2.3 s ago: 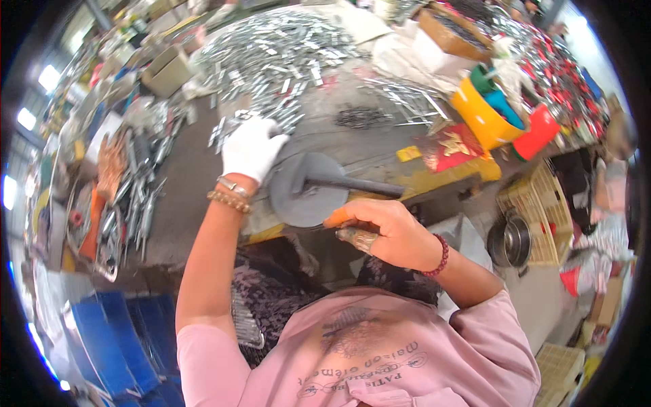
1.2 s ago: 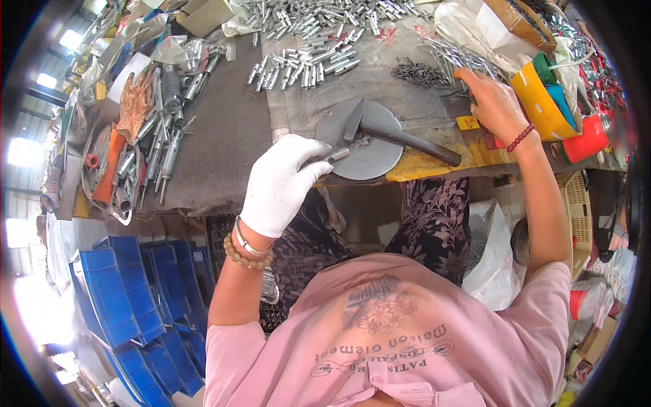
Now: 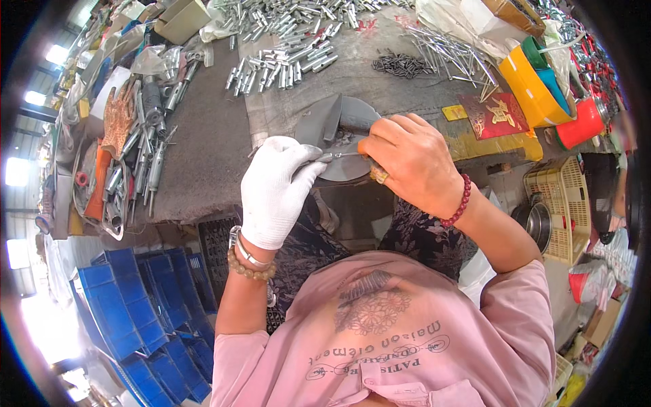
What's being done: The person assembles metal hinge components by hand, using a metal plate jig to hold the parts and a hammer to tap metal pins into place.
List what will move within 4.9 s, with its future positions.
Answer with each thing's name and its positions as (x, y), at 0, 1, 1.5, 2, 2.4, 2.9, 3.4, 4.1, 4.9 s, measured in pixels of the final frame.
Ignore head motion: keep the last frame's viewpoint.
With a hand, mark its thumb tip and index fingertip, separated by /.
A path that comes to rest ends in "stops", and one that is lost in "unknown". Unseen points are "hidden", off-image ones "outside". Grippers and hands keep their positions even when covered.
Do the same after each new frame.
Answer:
thin silver metal rod: (351, 155) (356, 157) (349, 154) (361, 155) (361, 153) (361, 158) (356, 152) (363, 151) (364, 152)
left hand: (318, 164)/(314, 153) (317, 175)/(316, 162) (312, 170)/(313, 157) (324, 173)/(323, 161) (325, 171)/(323, 159) (327, 173)/(324, 163) (319, 168)/(315, 157) stops
right hand: (375, 159)/(373, 155) (385, 144)/(377, 137) (435, 73)/(423, 69) (437, 77)/(428, 72) (442, 84)/(431, 78) (430, 82)/(423, 75) (443, 88)/(424, 77) (419, 89)/(417, 79) (401, 92)/(401, 81)

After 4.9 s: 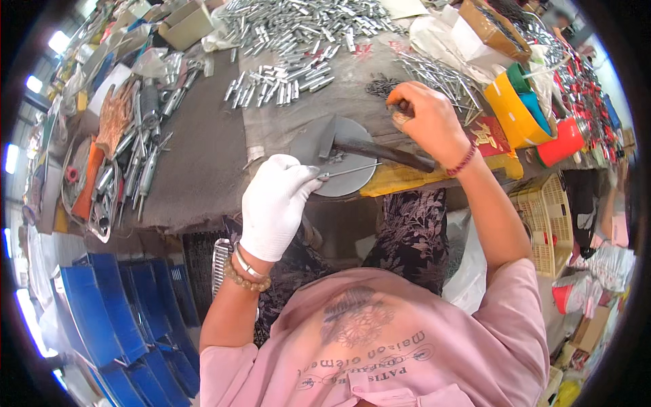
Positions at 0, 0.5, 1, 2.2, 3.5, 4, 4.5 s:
dark metal hammer: (372, 150) (372, 150) (372, 150) (359, 149) (356, 139) stops
silver cylindrical hinge barrel: (317, 177) (319, 175) (319, 176) (317, 178) (306, 187) (220, 272) (227, 300)
thin silver metal rod: (354, 170) (343, 174) (342, 175) (348, 172) (326, 220) (269, 283) (246, 307)
small dark metal pin: (392, 107) (324, 172) (326, 172) (325, 177) hidden hidden hidden
left hand: (310, 184)/(311, 173) (312, 187)/(312, 175) (314, 186)/(313, 174) (312, 188)/(314, 175) (313, 204)/(291, 176) (228, 266)/(212, 259) (229, 304)/(218, 302)
right hand: (391, 115)/(392, 104) (345, 175)/(331, 168) (346, 173)/(334, 165) (386, 169)/(357, 144) (342, 244)/(330, 228) (378, 164)/(360, 143) (383, 165)/(368, 142)

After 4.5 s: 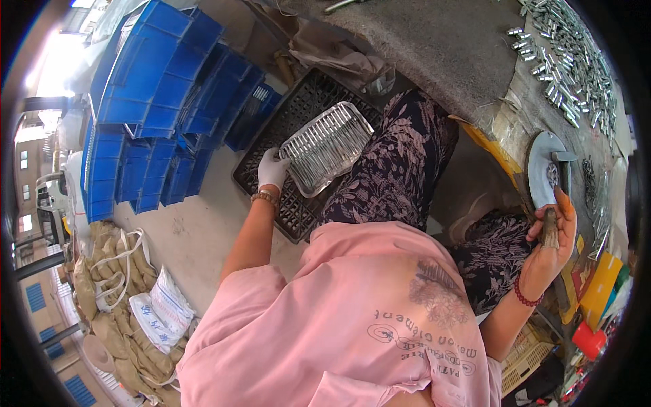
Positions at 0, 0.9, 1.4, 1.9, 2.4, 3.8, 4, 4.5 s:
silver cylindrical hinge barrel: hidden hidden hidden (510, 51) (530, 138) (521, 168) stops
thin silver metal rod: hidden hidden hidden hidden hidden (532, 183) (537, 194) (539, 197)
left hand: (289, 160)/(277, 149) (261, 96)/(263, 100) (533, 80)/(532, 58) (507, 63)/(512, 49) (522, 135)/(534, 127) (513, 170)/(522, 163) stops
right hand: (550, 217)/(557, 191) (548, 215)/(552, 191) (533, 234)/(541, 207) (566, 252)/(574, 239) (587, 239)/(592, 235) (538, 206)/(537, 199) (577, 215)/(582, 207) (582, 216)/(582, 203)

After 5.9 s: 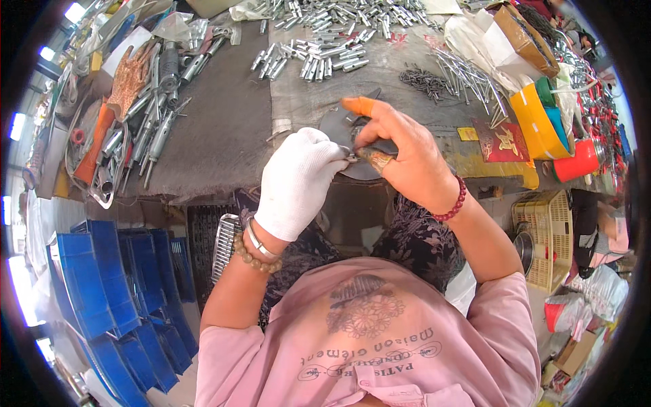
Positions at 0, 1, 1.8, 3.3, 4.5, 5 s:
dark metal hammer: (380, 129) (395, 123) (388, 134) (400, 141) stops
silver cylindrical hinge barrel: (345, 158) (344, 157) (341, 159) (211, 241) hidden hidden
thin silver metal rod: (366, 159) (379, 155) (376, 157) (224, 252) hidden hidden
left hand: (337, 167)/(339, 157) (337, 166)/(337, 154) (335, 168)/(337, 155) (216, 242)/(206, 237) (146, 186)/(151, 180) (277, 53)/(269, 51)
right hand: (369, 150)/(346, 106) (418, 147)/(404, 117) (420, 157)/(397, 129) (389, 167)/(376, 140) (375, 184)/(361, 161) (369, 192)/(351, 167)

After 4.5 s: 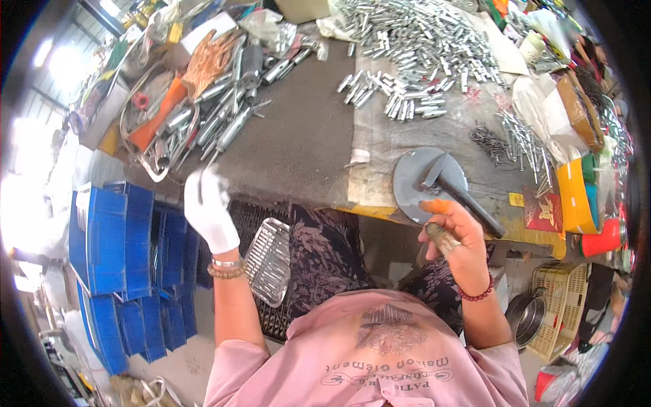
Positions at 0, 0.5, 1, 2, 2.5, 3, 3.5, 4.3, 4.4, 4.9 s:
handful of silver hinge barrels: hidden (360, 86) (375, 127) (359, 137) stops
small bunch of silver hinge barrels: hidden hidden hidden (374, 49) (368, 89) (342, 123) (361, 116) stops
silver cylindrical hinge barrel: hidden hidden hidden hidden hidden (327, 129) (324, 92) (406, 196) stops
thin silver metal rod: hidden hidden hidden hidden hidden hidden hidden (527, 144) (520, 146) (433, 211)
left hand: (207, 171)/(213, 166) (360, 79)/(351, 73) (371, 124)/(361, 123) (372, 63)/(362, 56) (370, 102)/(361, 95) (333, 141)/(333, 129) (328, 100)/(320, 94) (402, 205)/(407, 192) (402, 203)/(406, 191) (397, 205)/(402, 194)
right hand: (430, 229)/(423, 205) (422, 235)/(413, 209) (426, 238)/(423, 216) (416, 245)/(419, 220) (422, 235)/(423, 212) (428, 230)/(426, 214) (440, 232)/(436, 212) (524, 153)/(530, 131) (515, 161)/(516, 141) (457, 220)/(456, 216)

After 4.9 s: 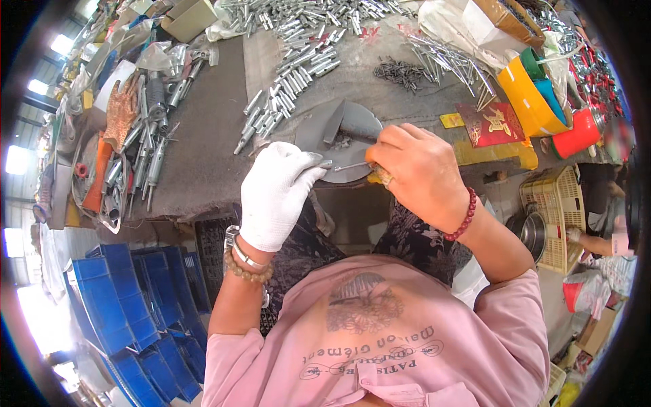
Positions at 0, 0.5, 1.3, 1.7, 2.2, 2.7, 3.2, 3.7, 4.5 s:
dark metal hammer: (366, 133) (366, 133) (366, 133) (366, 133) (366, 133) (366, 133) (366, 133) (366, 133) (373, 161)
small dark metal pin: hidden hidden hidden hidden (420, 90) (405, 98) (326, 159) (329, 163) hidden
right hand: (384, 166)/(380, 162) (378, 169)/(377, 162) (405, 125)/(398, 116) (430, 93)/(420, 87) (433, 92)/(423, 85) (413, 103)/(407, 91) (341, 156)/(316, 125) (335, 162)/(305, 143) (399, 179)/(360, 160)

